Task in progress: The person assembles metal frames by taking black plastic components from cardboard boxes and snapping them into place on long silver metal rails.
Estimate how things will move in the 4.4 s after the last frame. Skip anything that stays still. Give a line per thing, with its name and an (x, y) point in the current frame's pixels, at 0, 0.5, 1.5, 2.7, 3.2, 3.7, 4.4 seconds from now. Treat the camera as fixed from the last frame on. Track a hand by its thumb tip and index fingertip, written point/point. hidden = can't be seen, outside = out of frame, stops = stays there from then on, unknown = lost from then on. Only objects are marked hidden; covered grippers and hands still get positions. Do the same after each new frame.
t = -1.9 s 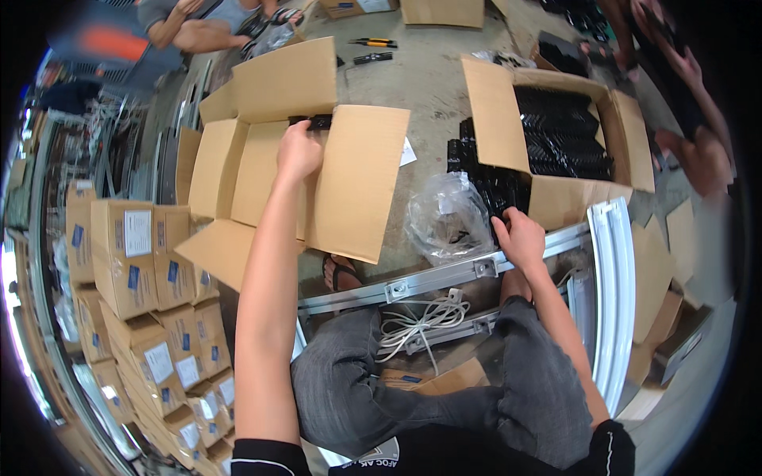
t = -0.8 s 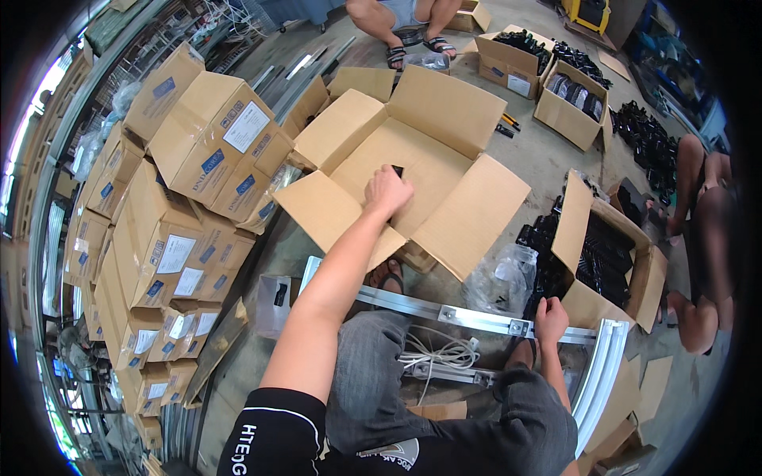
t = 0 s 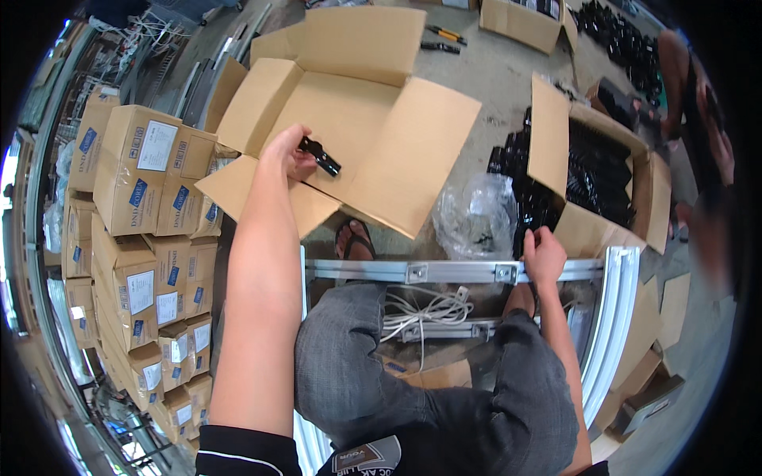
black metal clamp half: (318, 156) (311, 142) (388, 87) (369, 80) (304, 73) (85, 318) (132, 285)
flat cardboard sheet: (339, 129) (339, 129) (314, 118) (334, 130) (326, 129) (124, 229) (211, 297)
left hand: (308, 129)/(309, 142) (294, 123)/(295, 136) (388, 98)/(389, 88) (365, 91)/(375, 74) (305, 84)/(302, 73) (59, 285)/(59, 280) (142, 284)/(132, 279)

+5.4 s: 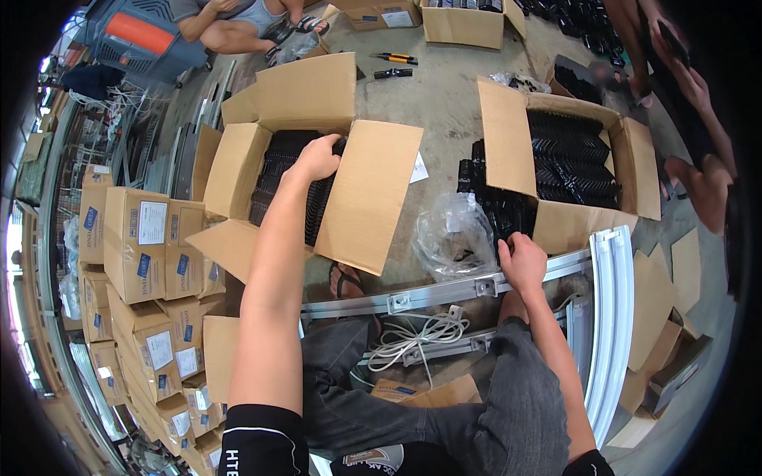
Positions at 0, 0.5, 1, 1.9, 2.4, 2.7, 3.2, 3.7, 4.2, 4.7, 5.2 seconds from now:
black metal clamp half: (338, 146) (340, 150) (336, 156) (358, 215) (442, 236) (447, 224) (458, 220) (462, 234) (464, 235) (455, 245) (449, 237)
black metal clamp half: hidden hidden hidden (398, 210) (454, 225) (454, 209) (462, 215) (467, 226) (471, 229) (462, 240) (459, 233)
left hand: (337, 157)/(336, 137) (349, 160)/(341, 137) (339, 168)/(333, 150) (389, 205)/(386, 178) (451, 214)/(447, 211) (444, 206)/(443, 200) (464, 230)/(457, 217) (457, 229)/(455, 212) (463, 233)/(466, 224) (458, 238)/(463, 234) (451, 232)/(456, 224)
right hand: (502, 243)/(513, 247) (503, 242)/(514, 246) (503, 243)/(513, 246) (473, 231)/(477, 224) (453, 226)/(443, 233) (454, 218)/(445, 215) (461, 240)/(460, 230) (459, 240)/(458, 229) (461, 246)/(454, 229) (451, 259)/(449, 239) (455, 240)/(448, 229)

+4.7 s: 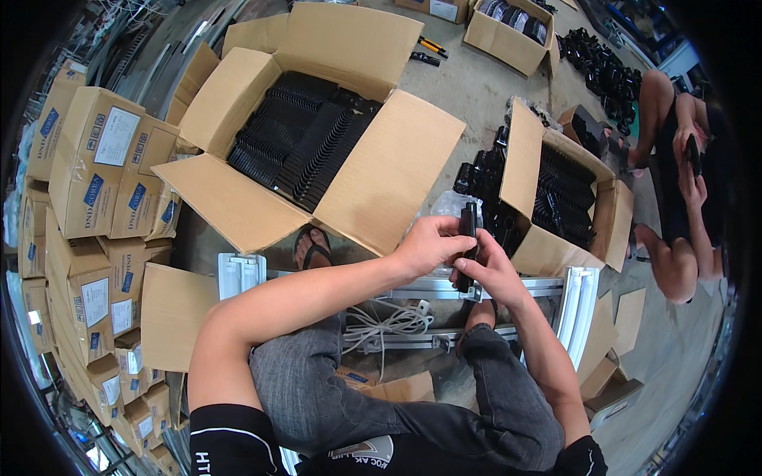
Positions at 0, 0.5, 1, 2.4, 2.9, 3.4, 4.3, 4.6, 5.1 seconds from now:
black metal clamp half: (464, 246) (462, 238) (463, 247) (428, 214) (414, 217) (416, 218) (421, 222) stops
black metal clamp half: (472, 244) (473, 236) (470, 247) (433, 212) (418, 215) (421, 216) (425, 221) stops
small black bolt: hidden hidden hidden hidden hidden (462, 235) (448, 229) stops
left hand: (471, 241)/(473, 238) (468, 233)/(470, 227) (467, 237)/(466, 233) (421, 198)/(427, 194) (406, 203)/(411, 202) (411, 203)/(416, 202) (415, 204)/(424, 204) stops
right hand: (458, 259)/(457, 239) (469, 243)/(459, 229) (465, 253)/(453, 243) (440, 254)/(440, 250) (443, 235)/(442, 233) (459, 225)/(453, 231) (449, 233)/(447, 236) stops

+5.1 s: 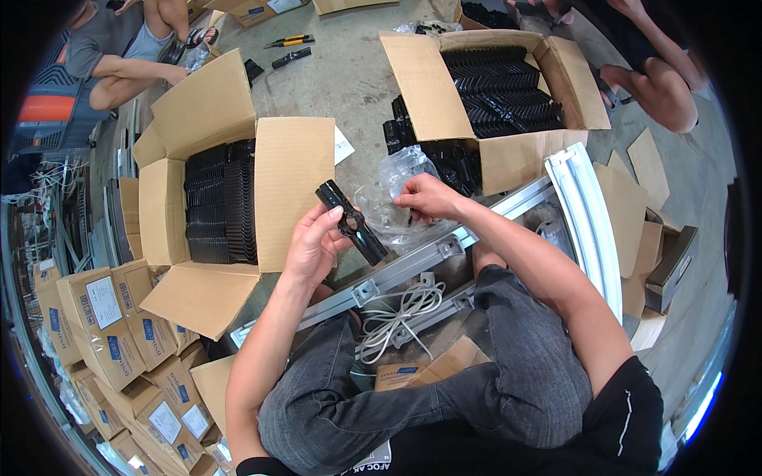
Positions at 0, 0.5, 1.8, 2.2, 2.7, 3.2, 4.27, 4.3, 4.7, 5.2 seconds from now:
black metal clamp half: (350, 223) (353, 224) (366, 222) (370, 232) (332, 216) (325, 216) (324, 220) (324, 220) (325, 222) (331, 217)
black metal clamp half: (354, 219) (357, 221) (370, 220) (365, 230) (325, 213) (317, 213) (316, 217) (316, 217) (317, 219) (322, 214)
small black bolt: (396, 202) (357, 202) hidden hidden hidden hidden hidden hidden hidden hidden
left hand: (334, 211)/(346, 199) (339, 216)/(347, 202) (378, 231)/(364, 210) (379, 226)/(372, 206) (334, 214)/(344, 202) (320, 211)/(337, 199) (318, 214)/(335, 205) (318, 214)/(335, 205) (321, 215)/(336, 207) (330, 212)/(341, 202)
right hand: (397, 202)/(405, 207) (366, 198)/(363, 199) (369, 220)/(383, 225) (368, 192)/(370, 210) (374, 148)/(373, 180) (392, 216)/(387, 214) (382, 230)/(382, 230) (382, 230)/(383, 230) (385, 227)/(390, 229) (390, 205)/(394, 206)

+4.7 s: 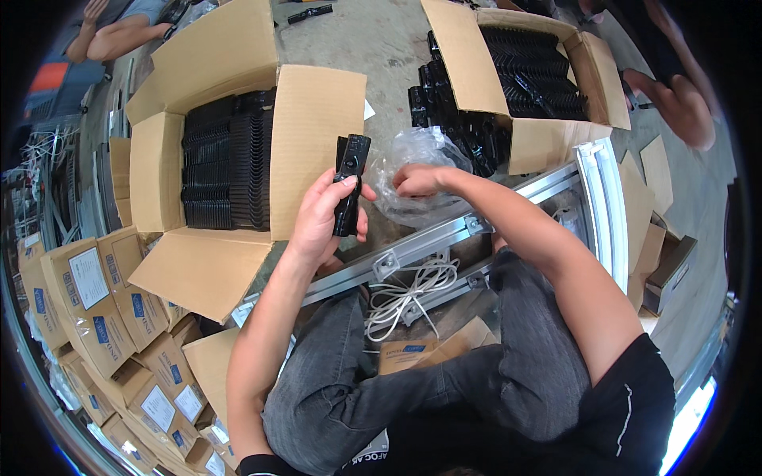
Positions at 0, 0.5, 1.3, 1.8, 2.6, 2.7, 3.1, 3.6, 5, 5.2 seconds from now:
black metal clamp half: (350, 186) (358, 182) (384, 166) stops
black metal clamp half: (342, 182) (348, 177) (392, 165) stops
left hand: (348, 178)/(362, 170) (359, 175)/(368, 165) (401, 177)/(386, 157) (397, 176)/(380, 160) (401, 180)/(377, 155) (401, 180)/(379, 156) (400, 181)/(380, 153) (398, 181)/(378, 158) stops
right hand: (402, 197)/(407, 200) (416, 173)/(419, 175) (412, 163)/(407, 158) (406, 169)/(406, 160) (408, 168)/(417, 168) (407, 168)/(417, 169) (409, 168)/(416, 167) (408, 164)/(415, 167) stops

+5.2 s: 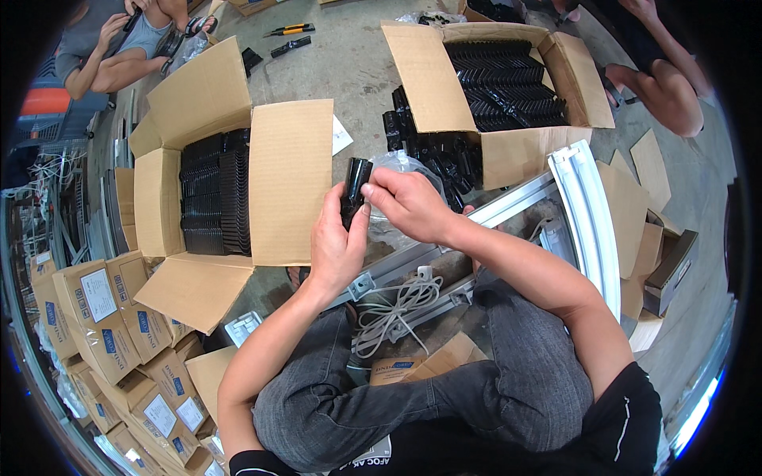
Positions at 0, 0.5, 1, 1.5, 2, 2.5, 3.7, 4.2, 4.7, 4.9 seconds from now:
black metal clamp half: (354, 194) (367, 218) (373, 194) (378, 199) (383, 199) (383, 209) (374, 203) (367, 203) (370, 196) (367, 195)
black metal clamp half: (361, 193) (372, 220) (377, 197) (385, 202) (390, 200) (390, 209) (381, 205) (376, 204) (378, 196) (375, 195)
left hand: (364, 209)/(347, 190) (366, 221)/(381, 212) (376, 231)/(365, 208) (377, 230)/(379, 220) (382, 225)/(392, 209) (386, 248)/(392, 226) (371, 232)/(369, 195) (364, 227)/(363, 194) (370, 226)/(361, 188) (371, 225)/(360, 188)
right hand: (365, 187)/(377, 197) (379, 198)/(366, 191) (380, 168)/(382, 168) (386, 188)/(376, 169) (382, 180)/(389, 169) (383, 209)/(380, 182) (386, 220)/(374, 189) (376, 223)/(373, 194) (373, 203)/(375, 184) (371, 202)/(374, 186)

